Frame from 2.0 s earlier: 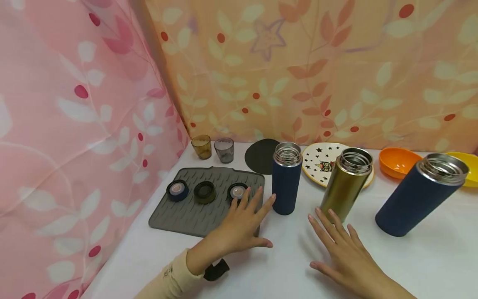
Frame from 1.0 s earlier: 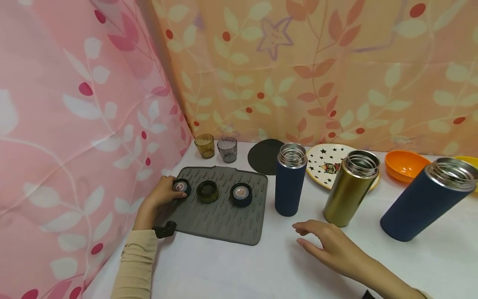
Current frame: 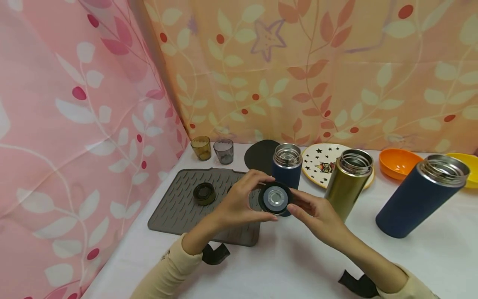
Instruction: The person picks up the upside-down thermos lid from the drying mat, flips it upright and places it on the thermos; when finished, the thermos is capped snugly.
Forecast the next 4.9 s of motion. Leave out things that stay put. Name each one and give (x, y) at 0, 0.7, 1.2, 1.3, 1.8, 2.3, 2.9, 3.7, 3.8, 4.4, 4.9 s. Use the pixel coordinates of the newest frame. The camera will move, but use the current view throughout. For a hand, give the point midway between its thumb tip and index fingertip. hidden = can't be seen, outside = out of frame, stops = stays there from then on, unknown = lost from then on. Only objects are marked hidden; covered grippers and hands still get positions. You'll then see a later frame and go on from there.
navy thermos lid with black top: (275, 198) (284, 191) (291, 192) (290, 194) (277, 150) (291, 149) stops
left hand: (274, 201) (272, 190) (278, 191) (280, 192) (272, 149) (285, 147) (285, 146) (279, 144) (283, 144) (287, 145) (287, 146)
right hand: (286, 199) (296, 189) (300, 188) (298, 191) (297, 173) (289, 170) stops

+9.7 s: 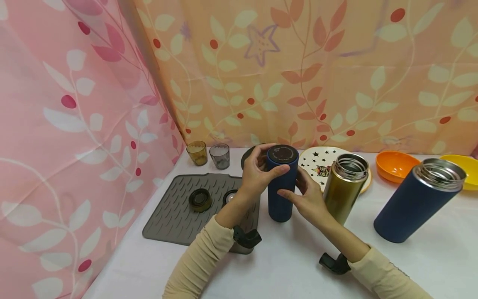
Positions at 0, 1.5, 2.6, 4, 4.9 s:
gold thermos lid: (199, 200) (199, 200) (200, 199) (281, 208) (286, 205)
left hand: (282, 155) (224, 174) (200, 197) (281, 206) (275, 199)
right hand: (283, 176) (285, 177) (284, 178) (293, 201) (298, 198)

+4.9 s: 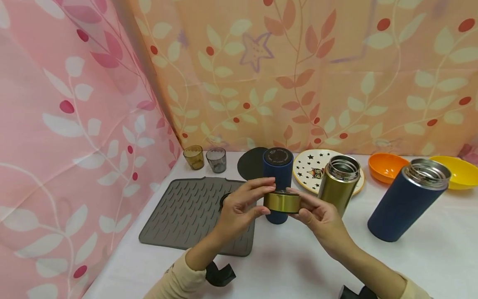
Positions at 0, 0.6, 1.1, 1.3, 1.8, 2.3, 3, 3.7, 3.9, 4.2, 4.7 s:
gold thermos lid: (282, 202) (288, 203) (318, 188) (334, 173) (344, 160) (346, 162) stops
left hand: (271, 200) (281, 201) (312, 187) (327, 171) (339, 157) (343, 159) (344, 157) (338, 155) (335, 155) (342, 157) (342, 158)
right hand: (293, 199) (300, 207) (347, 196) (352, 191) (342, 189) stops

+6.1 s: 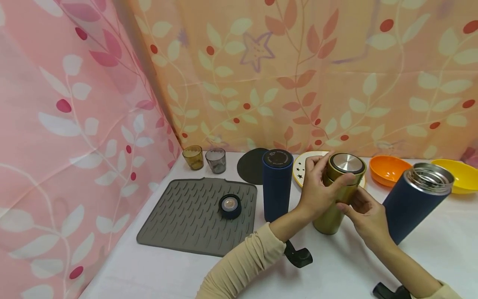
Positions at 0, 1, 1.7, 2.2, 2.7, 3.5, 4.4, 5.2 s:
navy thermos lid with silver top: (230, 206) (230, 206) (230, 206) (230, 206) (230, 206) (230, 206) (230, 205) (248, 189)
left hand: (344, 160) (341, 160) (346, 165) (345, 167) (343, 166) (277, 188) (228, 205) (245, 192)
right hand: (343, 192) (343, 192) (343, 192) (341, 193) (341, 193) (341, 193) (340, 194) (363, 188)

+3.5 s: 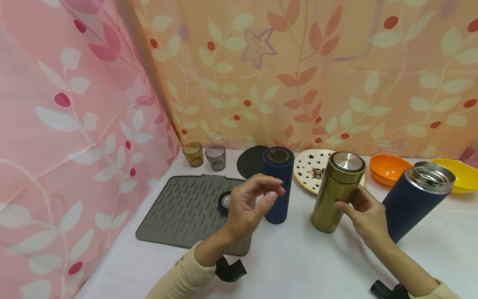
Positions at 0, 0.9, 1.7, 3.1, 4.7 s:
navy thermos lid with silver top: (226, 202) (229, 203) (249, 187) (310, 200) (442, 174)
left hand: (278, 186) (227, 203) (246, 190) (299, 201) (437, 170)
right hand: (341, 191) (340, 192) (364, 186) (324, 195) unknown

